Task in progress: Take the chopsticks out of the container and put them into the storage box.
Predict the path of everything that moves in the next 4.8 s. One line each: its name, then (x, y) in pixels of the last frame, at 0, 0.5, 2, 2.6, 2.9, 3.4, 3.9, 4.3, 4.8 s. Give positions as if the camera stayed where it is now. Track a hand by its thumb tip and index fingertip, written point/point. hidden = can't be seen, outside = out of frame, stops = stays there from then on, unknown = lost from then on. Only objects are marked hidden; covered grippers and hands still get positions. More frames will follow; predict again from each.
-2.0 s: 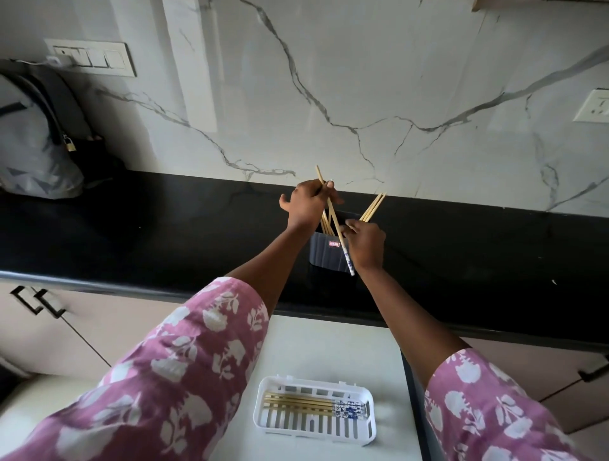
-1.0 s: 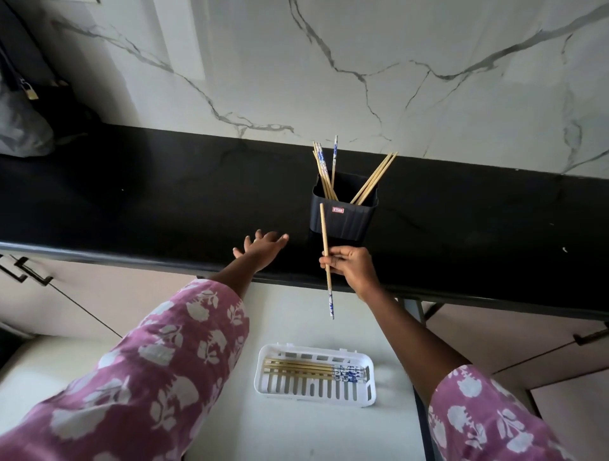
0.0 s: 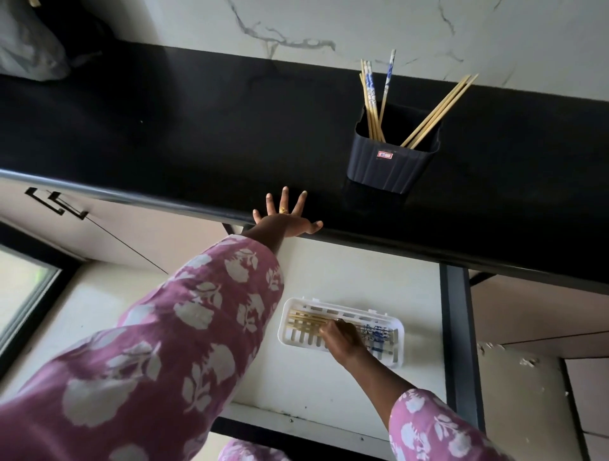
wooden chopstick with blue-white end: hidden hidden (435, 119) (476, 67) (434, 115) (336, 300) (334, 336) (336, 336) (335, 343)
right hand: (315, 338)/(320, 341) (330, 317)/(329, 318) (440, 118)/(442, 118) (489, 55)/(490, 52) (447, 99)/(450, 96) (330, 296)/(328, 292) (319, 331)/(317, 341) (306, 333)/(306, 337) (357, 299)/(343, 290)

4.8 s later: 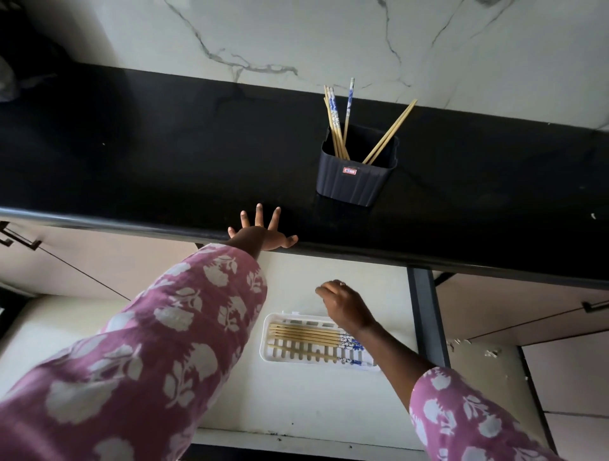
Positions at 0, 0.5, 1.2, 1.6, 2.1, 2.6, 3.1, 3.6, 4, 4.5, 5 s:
wooden chopstick with blue-white end: (386, 140) (386, 140) (388, 141) (401, 128) (418, 108) (323, 258) (319, 343) (321, 348) hidden hidden hidden
right hand: (336, 308)/(321, 300) (380, 175)/(378, 171) (387, 129)/(396, 135) (401, 114)/(404, 118) (429, 94)/(429, 96) (318, 247)/(316, 244) (303, 341)/(300, 340) (296, 337)/(300, 340) (303, 307)/(303, 307) (349, 166)/(350, 168) (392, 124)/(408, 131)

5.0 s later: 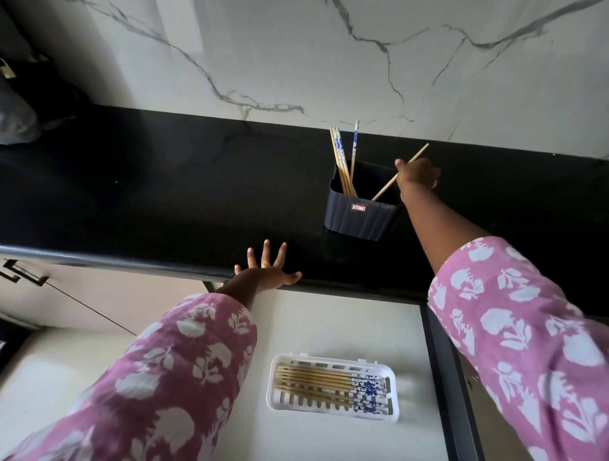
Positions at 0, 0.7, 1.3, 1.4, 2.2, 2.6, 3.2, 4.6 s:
wooden chopstick with blue-white end: (395, 178) (394, 175) (410, 154) (420, 146) (325, 346) (324, 385) (330, 386) hidden
right hand: (399, 162)/(414, 167) (397, 159)/(407, 162) (420, 131)/(424, 137) (434, 121)/(437, 128) (305, 330)/(309, 331) (304, 382)/(303, 384) (295, 378)/(296, 373) (343, 165)/(349, 162)

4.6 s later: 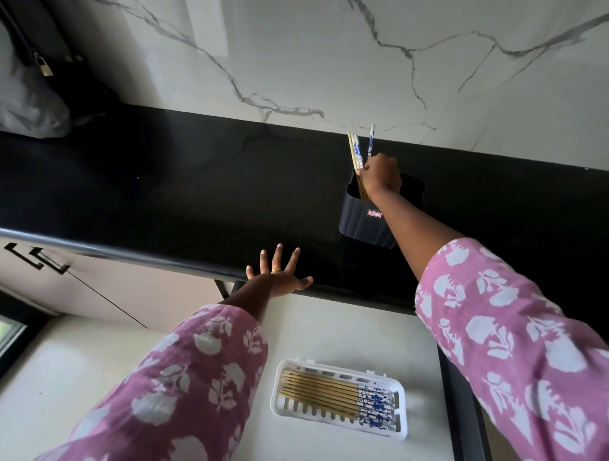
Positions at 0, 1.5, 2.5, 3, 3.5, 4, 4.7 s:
wooden chopstick with blue-white end: (362, 171) (393, 202) (343, 300) (330, 382) (329, 403) (336, 404) hidden
left hand: (311, 280)/(297, 252) (385, 169)/(394, 185) (304, 259)/(288, 240) (308, 276)/(291, 248) stops
right hand: (360, 170)/(367, 167) (400, 218)/(400, 238) (340, 307)/(341, 298) (328, 389)/(327, 379) (335, 399)/(331, 407) (337, 398)/(334, 406) (353, 299)/(355, 306)

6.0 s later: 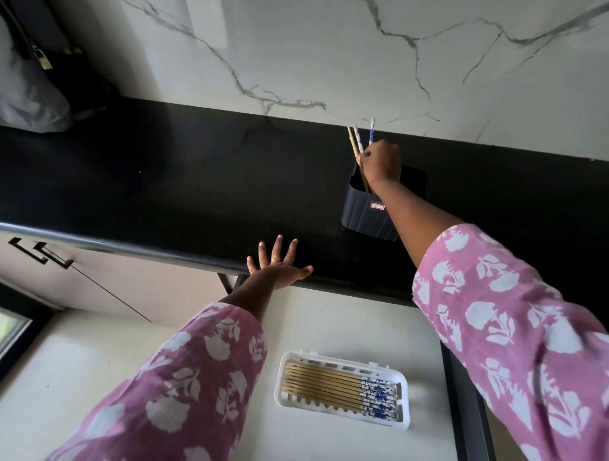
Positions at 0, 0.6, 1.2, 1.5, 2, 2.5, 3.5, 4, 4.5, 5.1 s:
wooden chopstick with blue-white end: (364, 165) (447, 123) (408, 212) (389, 220) (374, 245) (351, 294) (338, 400) hidden hidden hidden
left hand: (310, 269)/(294, 242) (310, 267)/(293, 242) (372, 206)/(373, 192) (382, 196)/(395, 208) (360, 206)/(362, 221) (317, 221)/(312, 223) (319, 263)/(290, 247) stops
right hand: (362, 154)/(366, 157) (465, 100)/(458, 108) (445, 212)/(444, 226) (401, 237)/(398, 247) (370, 246)/(371, 237) (347, 299)/(347, 290) (340, 394)/(335, 395) (344, 327)/(344, 329) (373, 208)/(377, 208) (381, 177)/(378, 175)

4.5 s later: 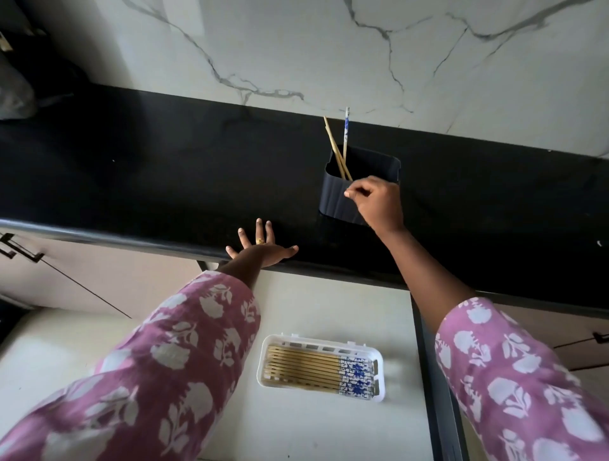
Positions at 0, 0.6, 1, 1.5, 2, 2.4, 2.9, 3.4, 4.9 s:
wooden chopstick with blue-white end: (337, 155) (338, 155) (358, 141) (400, 118) (328, 285) (314, 363) (319, 363) (319, 365) hidden
right hand: (348, 192)/(352, 192) (356, 164)/(353, 162) (354, 145)/(359, 142) (391, 127)/(393, 126) (325, 290)/(327, 282) (316, 367)/(313, 363) (312, 362)/(313, 376) (314, 364)/(313, 372) (352, 165)/(351, 168)

